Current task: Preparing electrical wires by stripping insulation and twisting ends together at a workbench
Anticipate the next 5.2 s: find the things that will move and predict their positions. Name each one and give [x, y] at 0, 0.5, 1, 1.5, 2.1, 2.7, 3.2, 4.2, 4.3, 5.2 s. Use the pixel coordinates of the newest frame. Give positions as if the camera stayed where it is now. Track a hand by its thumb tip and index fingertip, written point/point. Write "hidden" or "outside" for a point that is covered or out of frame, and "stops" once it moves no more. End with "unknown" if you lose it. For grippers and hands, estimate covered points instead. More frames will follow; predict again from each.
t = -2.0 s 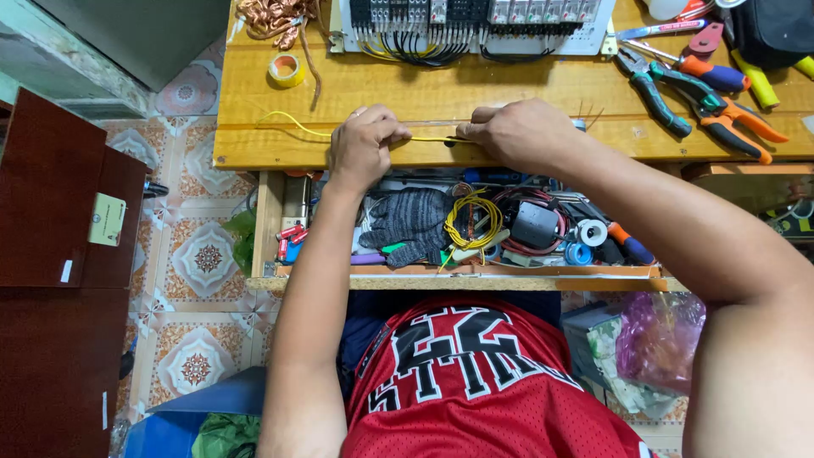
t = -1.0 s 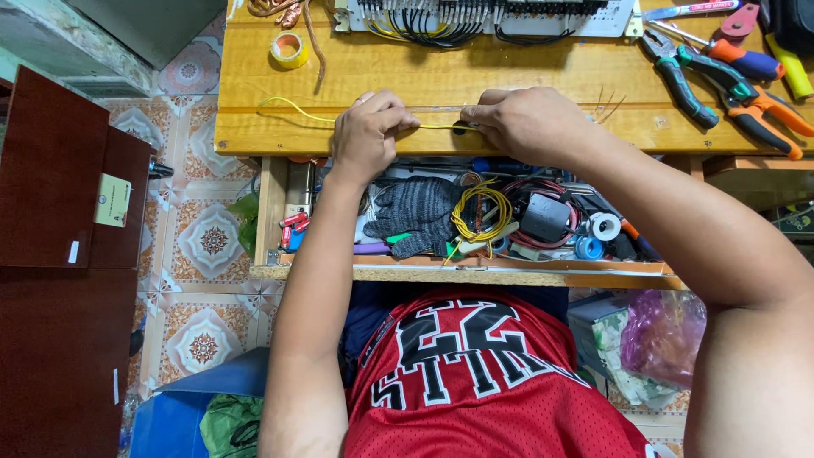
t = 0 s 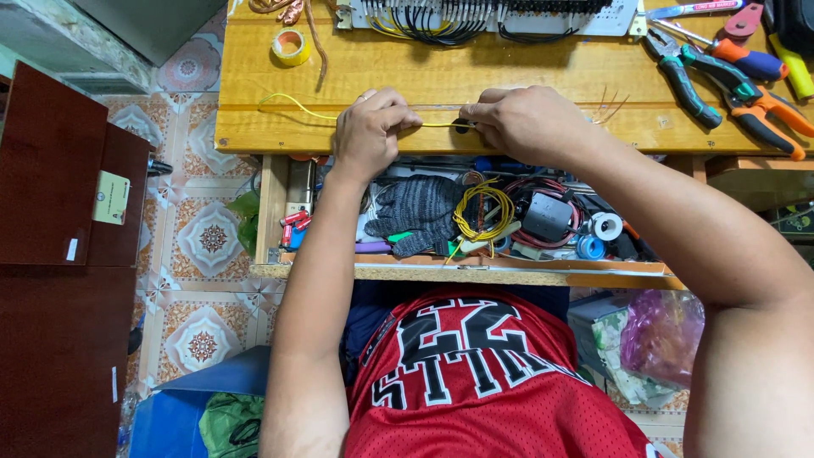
yellow insulated wire: [426, 125] [428, 126] [428, 124] [428, 125] [429, 125] [430, 123] [358, 116] stops
left hand: [413, 115]/[416, 128] [405, 114]/[415, 127] [403, 114]/[414, 128] [409, 114]/[417, 126] [407, 114]/[415, 127] [409, 111]/[416, 125] [435, 125]/[432, 120] stops

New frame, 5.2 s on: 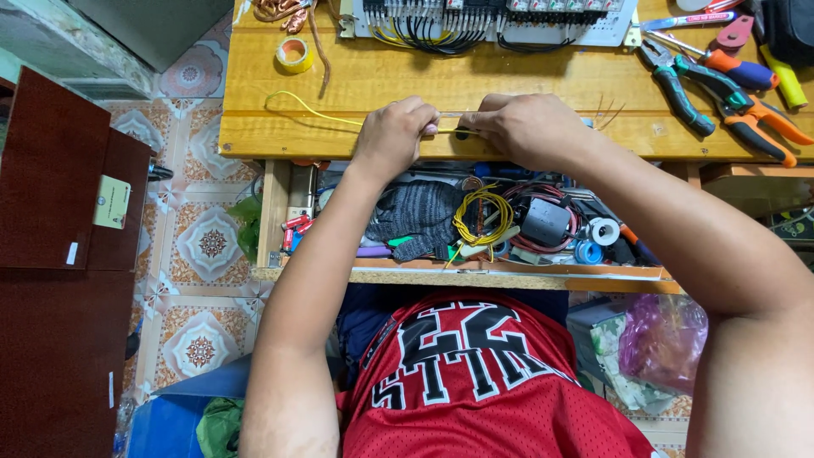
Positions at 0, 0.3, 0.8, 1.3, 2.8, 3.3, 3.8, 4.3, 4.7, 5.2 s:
yellow insulated wire: [359, 123] [360, 124] [359, 124] [358, 123] [358, 124] [359, 122] [439, 131] stops
white utility knife: [585, 123] [581, 123] [583, 123] [582, 123] [600, 133] [608, 132] [617, 133] [626, 124] [627, 117] [632, 114]
right hand: [485, 131]/[474, 125] [483, 133]/[470, 129] [484, 132]/[473, 129] [479, 137]/[464, 121] [505, 134]/[486, 133] [511, 136]/[491, 132] [517, 136]/[495, 133] [525, 131]/[504, 133] [517, 140]/[495, 119] [522, 137]/[499, 119]

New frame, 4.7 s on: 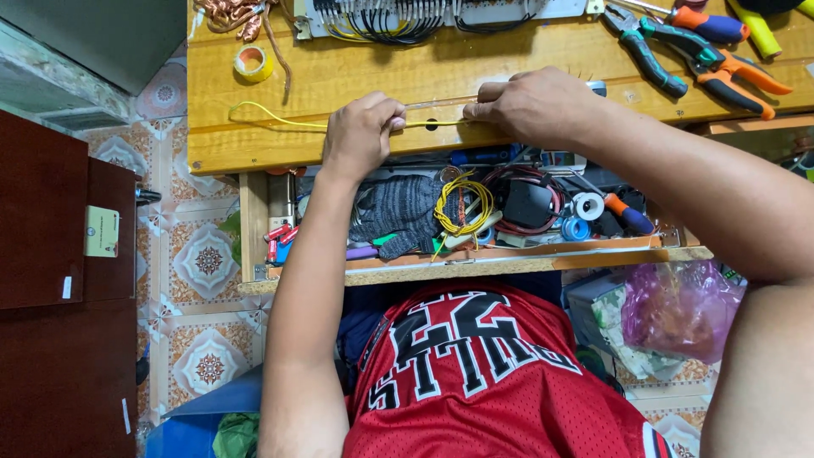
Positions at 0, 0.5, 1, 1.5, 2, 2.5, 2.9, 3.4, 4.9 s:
yellow insulated wire: [410, 125] [409, 125] [408, 125] [409, 126] [408, 126] [408, 127] [409, 126] [408, 125] [383, 119]
white utility knife: [595, 89] [600, 85] [614, 90] [629, 89] [642, 89] [657, 95] [672, 93] [678, 89] [616, 17]
left hand: [393, 121]/[400, 123] [392, 119]/[399, 124] [393, 121]/[400, 125] [394, 123]/[400, 126] [392, 123]/[400, 126] [401, 121]/[401, 124] [393, 122]/[400, 125] [391, 123]/[399, 127] [498, 125]/[479, 117]
right hand: [488, 125]/[464, 106] [493, 122]/[468, 105] [508, 121]/[481, 105] [525, 121]/[490, 101] [528, 124]/[508, 103] [542, 118]/[518, 111] [548, 122]/[527, 101] [551, 119]/[532, 98] [604, 20]/outside

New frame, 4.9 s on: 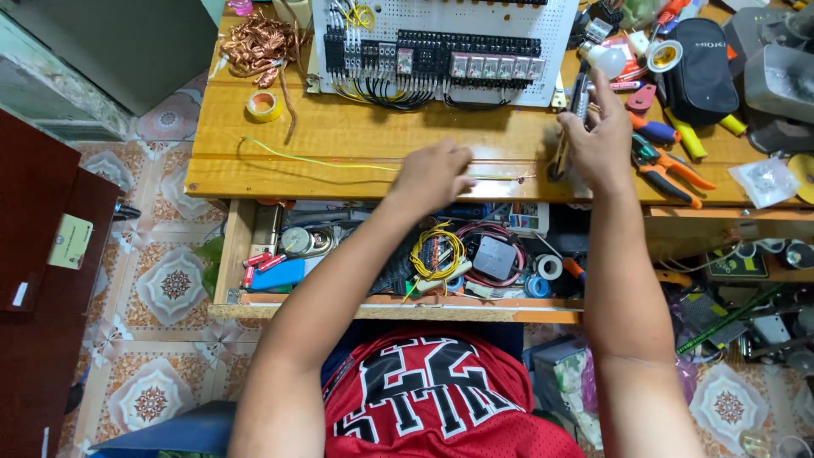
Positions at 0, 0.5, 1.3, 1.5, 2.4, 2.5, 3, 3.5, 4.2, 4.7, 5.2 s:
yellow insulated wire: [375, 167] [377, 155] [513, 165] [512, 167] [532, 157] [531, 158] [530, 156] [491, 135] [472, 177] [382, 205] [381, 187]
white utility knife: [574, 112] [571, 116] [562, 139] stops
left hand: [475, 184]/[460, 176] [502, 164]/[503, 171] [522, 167]/[524, 175] [521, 165]/[520, 175] [522, 166]/[516, 157] [525, 167]/[516, 156] [526, 151]/[523, 164] [487, 98]/[487, 109] [459, 183]/[464, 195] [468, 175]/[472, 180] [481, 153]/[470, 153]
right hand: [565, 113]/[596, 63] [563, 113]/[588, 80] [547, 133]/[552, 110] [546, 135]/[549, 117] [545, 139]/[545, 121] [544, 140]/[546, 120] [545, 141]/[542, 123] [496, 168]/[496, 147] [496, 147]/[485, 153] [493, 118]/[484, 130] [463, 122]/[465, 134]

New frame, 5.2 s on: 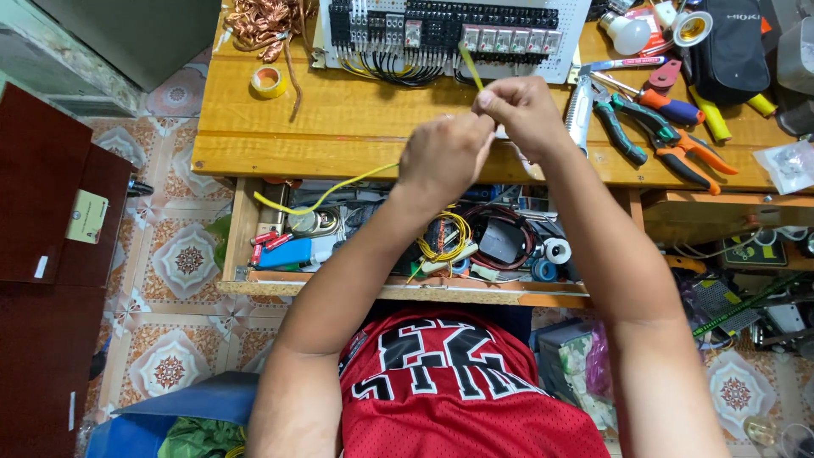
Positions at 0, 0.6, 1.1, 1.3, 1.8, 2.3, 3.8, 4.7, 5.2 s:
yellow insulated wire: [388, 168] [352, 189] [457, 149] [451, 153] [447, 161] [380, 180] [338, 205] [333, 180] [287, 205]
bare copper wire: hidden hidden hidden hidden hidden hidden [391, 191] [428, 174] [391, 186]
left hand: [491, 133]/[480, 133] [458, 149]/[448, 155] [436, 146]/[430, 153] [430, 149]/[425, 156] [432, 151]/[430, 153] [427, 166]/[424, 171] [325, 191]/[326, 193] [303, 180]/[303, 183] [269, 193]/[274, 196]
right hand: [473, 100]/[475, 114] [472, 172]/[481, 158] [494, 153]/[506, 149] [476, 174]/[491, 168] [457, 178]/[455, 196] [377, 193]/[387, 205] [290, 229]/[307, 256] [362, 185]/[343, 196] [234, 233]/[246, 249]

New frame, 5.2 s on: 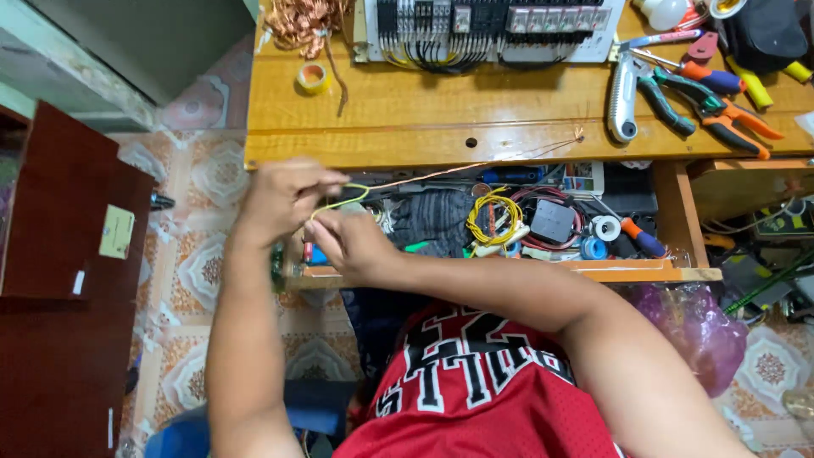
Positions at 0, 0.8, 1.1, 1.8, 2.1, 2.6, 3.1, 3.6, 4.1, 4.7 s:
yellow insulated wire: [356, 195] [264, 260] [254, 272] [321, 228] [329, 239] [319, 223] [289, 250] [299, 246] [296, 171] [281, 279]
bare copper wire: [458, 169] [449, 183] [451, 187] [477, 194] [469, 198] [471, 198] [469, 199] [458, 192] [455, 147] [458, 148]
left hand: [339, 183]/[344, 186] [311, 222]/[318, 222] [299, 226]/[307, 232] [307, 194]/[308, 191] [324, 207]/[305, 171] [319, 221]/[330, 203] [322, 212]/[309, 215] [302, 156]/[300, 163] [281, 51]/[271, 70] [266, 159]/[273, 154]
right hand: [308, 225]/[317, 241] [171, 349]/[185, 350] [148, 397]/[176, 383] [362, 222]/[352, 208] [356, 221]/[352, 223] [363, 230]/[359, 232] [358, 240]/[361, 235] [358, 202]/[367, 214] [347, 128]/[348, 141] [306, 163]/[304, 159]

